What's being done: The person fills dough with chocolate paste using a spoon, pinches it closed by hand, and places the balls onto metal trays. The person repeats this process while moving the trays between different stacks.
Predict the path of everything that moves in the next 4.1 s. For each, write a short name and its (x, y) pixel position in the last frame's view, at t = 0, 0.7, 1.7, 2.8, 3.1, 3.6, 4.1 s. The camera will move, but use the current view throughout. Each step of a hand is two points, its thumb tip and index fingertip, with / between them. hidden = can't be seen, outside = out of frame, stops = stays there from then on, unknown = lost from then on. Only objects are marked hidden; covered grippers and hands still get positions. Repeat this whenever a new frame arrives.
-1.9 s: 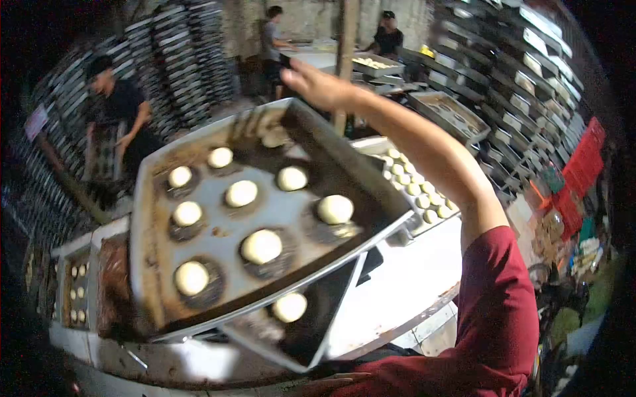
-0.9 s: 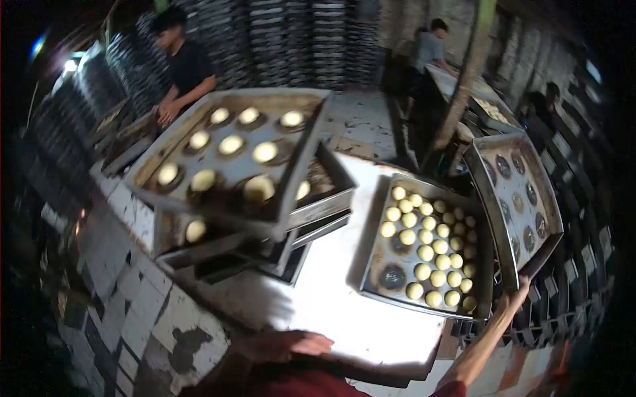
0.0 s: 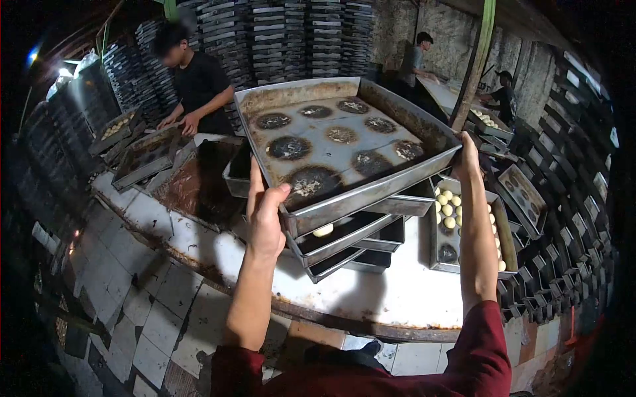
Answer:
metal spoon: hidden hidden hidden (237, 232) (217, 205) (201, 190) (228, 222)
pale dough ball: (449, 222) (448, 221) hidden (197, 266) (194, 233) (179, 215) (172, 205)
left hand: (283, 185)/(277, 145) (384, 318)/(376, 300) outside (189, 262)/(197, 258) (182, 233)/(193, 228) (167, 208)/(176, 208) (156, 202)/(167, 195)
right hand: (458, 128)/(445, 129) (455, 224)/(456, 216) outside (231, 239)/(236, 229) (208, 201)/(215, 200) (194, 188)/(196, 188) (228, 236)/(226, 222)

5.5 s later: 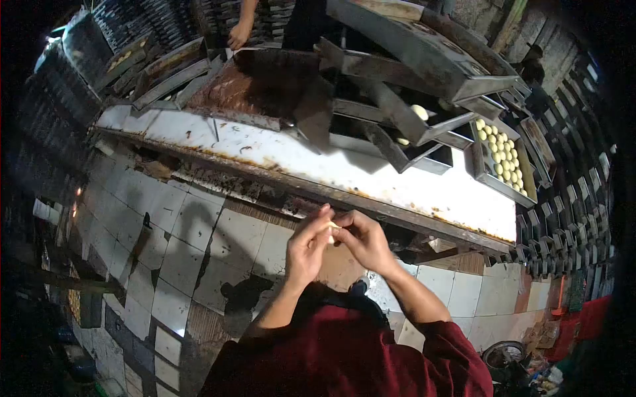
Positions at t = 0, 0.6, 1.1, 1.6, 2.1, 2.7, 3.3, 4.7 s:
metal spoon: (301, 135) (301, 135) (301, 135) (301, 135) (301, 135) hidden hidden (254, 100)
pale dough ball: (331, 232) (428, 221) (423, 197) (433, 131) (434, 57) (442, 67) (442, 67) hidden
pale dough ball: hidden (506, 178) (506, 178) hidden hidden (506, 173) (384, 177) (228, 92)
left hand: (328, 230)/(329, 215) (436, 217)/(436, 208) (424, 181)/(435, 180) (415, 166)/(429, 173) (426, 167)/(440, 173) (467, 202)/(464, 204) (376, 182)/(385, 179) (224, 101)/(233, 94)
right hand: (334, 235)/(336, 227) (452, 229)/(456, 221) (436, 204)/(450, 181) (485, 37)/(482, 22) (461, 46)/(457, 49) (496, 178)/(499, 176) (381, 173)/(382, 167) (254, 94)/(250, 83)

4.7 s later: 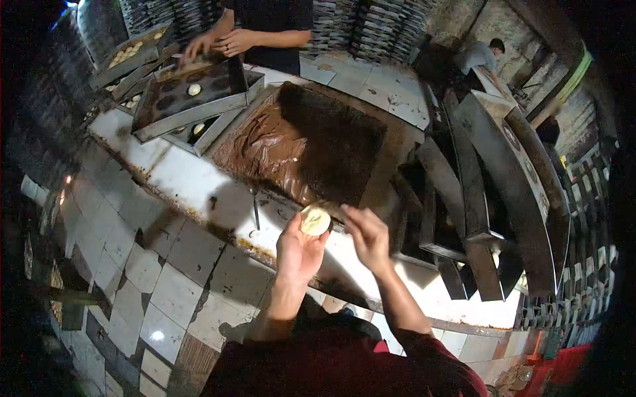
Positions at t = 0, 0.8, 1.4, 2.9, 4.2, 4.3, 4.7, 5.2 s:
metal spoon: (330, 209) (347, 218) (343, 178) (351, 229) (368, 243) stops
pale dough ball: (315, 220) (348, 314) (273, 285) (342, 328) (463, 364) (464, 363) (461, 344) (457, 323)
left hand: (295, 215)/(311, 209) (338, 327)/(322, 290) (261, 288)/(275, 276) (336, 334)/(333, 306) (469, 370)/(475, 364) (468, 361)/(472, 353) (465, 349)/(468, 338) (462, 323)/(464, 318)
right hand: (347, 222)/(344, 206) (364, 238)/(362, 227) (347, 184)/(350, 187) (372, 251)/(372, 240) (470, 370)/(470, 363) (469, 375)/(474, 369) (468, 359)/(472, 354) (462, 340)/(468, 332)

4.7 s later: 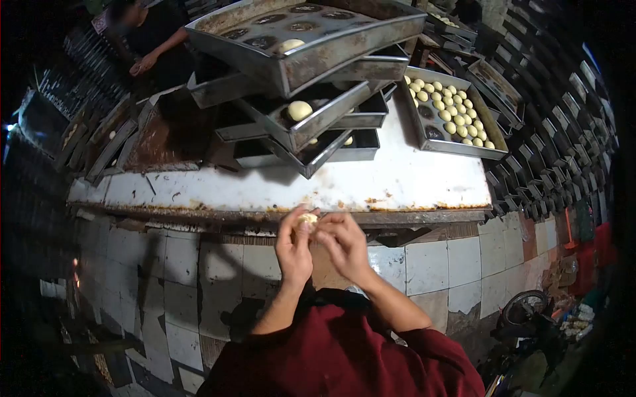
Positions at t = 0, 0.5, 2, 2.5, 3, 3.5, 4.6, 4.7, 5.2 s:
metal spoon: (225, 167) (225, 167) (225, 167) (225, 167) hidden hidden (218, 162) (212, 153) (201, 123)
pale dough ball: (308, 220) (300, 198) (379, 171) (335, 29) stops
pale dough ball: hidden hidden hidden hidden hidden (416, 104) (169, 188) (179, 186) (153, 174)
left hand: (305, 223)/(304, 208) (288, 190)/(293, 185) (329, 177)/(367, 186) (309, 179)/(340, 181) (347, 190)/(362, 181) (352, 210)/(355, 205) (163, 189)/(172, 182) (179, 188)/(178, 178) (150, 177)/(158, 171)
right hand: (318, 238)/(320, 229) (296, 212)/(296, 199) (363, 172)/(360, 159) (324, 5)/(330, 6) outside (412, 100)/(419, 100) (209, 163)/(209, 157) (202, 159)/(200, 152) (186, 123)/(191, 118)

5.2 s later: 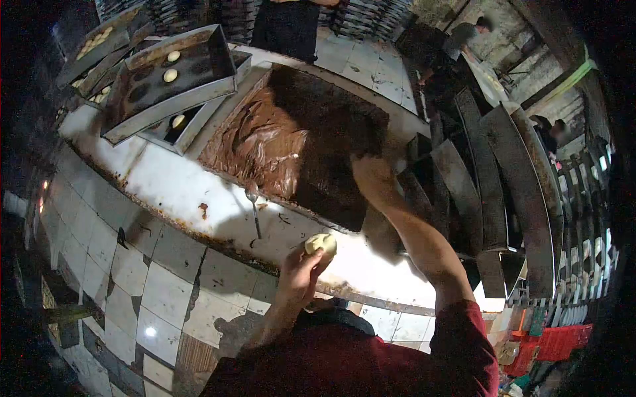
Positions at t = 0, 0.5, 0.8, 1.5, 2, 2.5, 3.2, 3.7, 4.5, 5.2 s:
metal spoon: (356, 162) (347, 205) (359, 221) (367, 238) stops
pale dough ball: (320, 245) (336, 214) (321, 220) (381, 314) (391, 347) (405, 367) (471, 358) (463, 354) (454, 337) (489, 336)
left hand: (322, 254)/(323, 240) (315, 210)/(334, 204) (298, 228)/(313, 208) (368, 307)/(378, 298) (395, 359)/(393, 339) (405, 376)/(410, 362) (474, 365)/(482, 357) (468, 357)/(474, 350) (458, 336)/(460, 332) (498, 337)/(500, 324)
right hand: (360, 166)/(364, 161) (371, 223)/(367, 208) (374, 238)/(371, 224) (403, 321)/(400, 313) (404, 344)/(398, 342) (408, 378)/(419, 367) (476, 359)/(480, 349) (465, 360)/(474, 355) (453, 349)/(461, 345) (494, 339)/(497, 334)

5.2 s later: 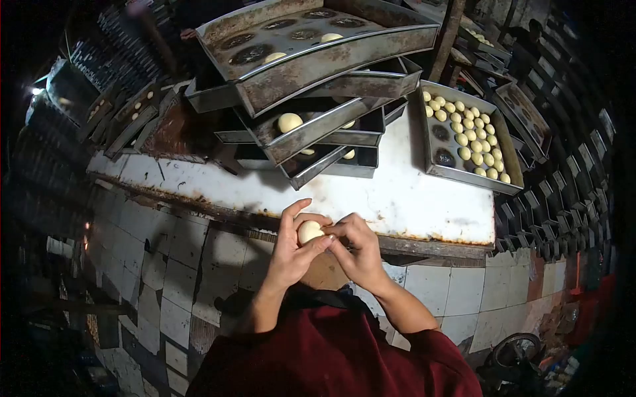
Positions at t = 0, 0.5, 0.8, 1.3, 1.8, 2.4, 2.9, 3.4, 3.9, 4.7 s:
metal spoon: (223, 167) (223, 167) (223, 167) (223, 167) hidden hidden hidden (217, 163) (211, 137) (197, 146)
pale dough ball: (310, 233) (314, 225) (311, 203) (354, 105) (384, 36) (380, 34) (380, 34) hidden hidden hidden
pale dough ball: (464, 153) (464, 153) (464, 153) hidden hidden (458, 141) (422, 185) (206, 199) (215, 172) (182, 144)
left hand: (330, 237)/(313, 205) (324, 226)/(321, 211) (287, 189)/(320, 185) (278, 212)/(303, 212) (286, 216)/(310, 214) (333, 220)/(343, 222) (317, 202)/(338, 206) (178, 185)/(189, 181) (183, 170)/(183, 158) (149, 141)/(158, 136)
right hand: (327, 242)/(328, 231) (327, 230)/(339, 220) (306, 213)/(316, 182) outside (371, 22)/(383, 24) (459, 136)/(455, 133) (414, 179)/(427, 172) (193, 159)/(195, 155) (184, 137)/(184, 134) (172, 140)/(161, 132)

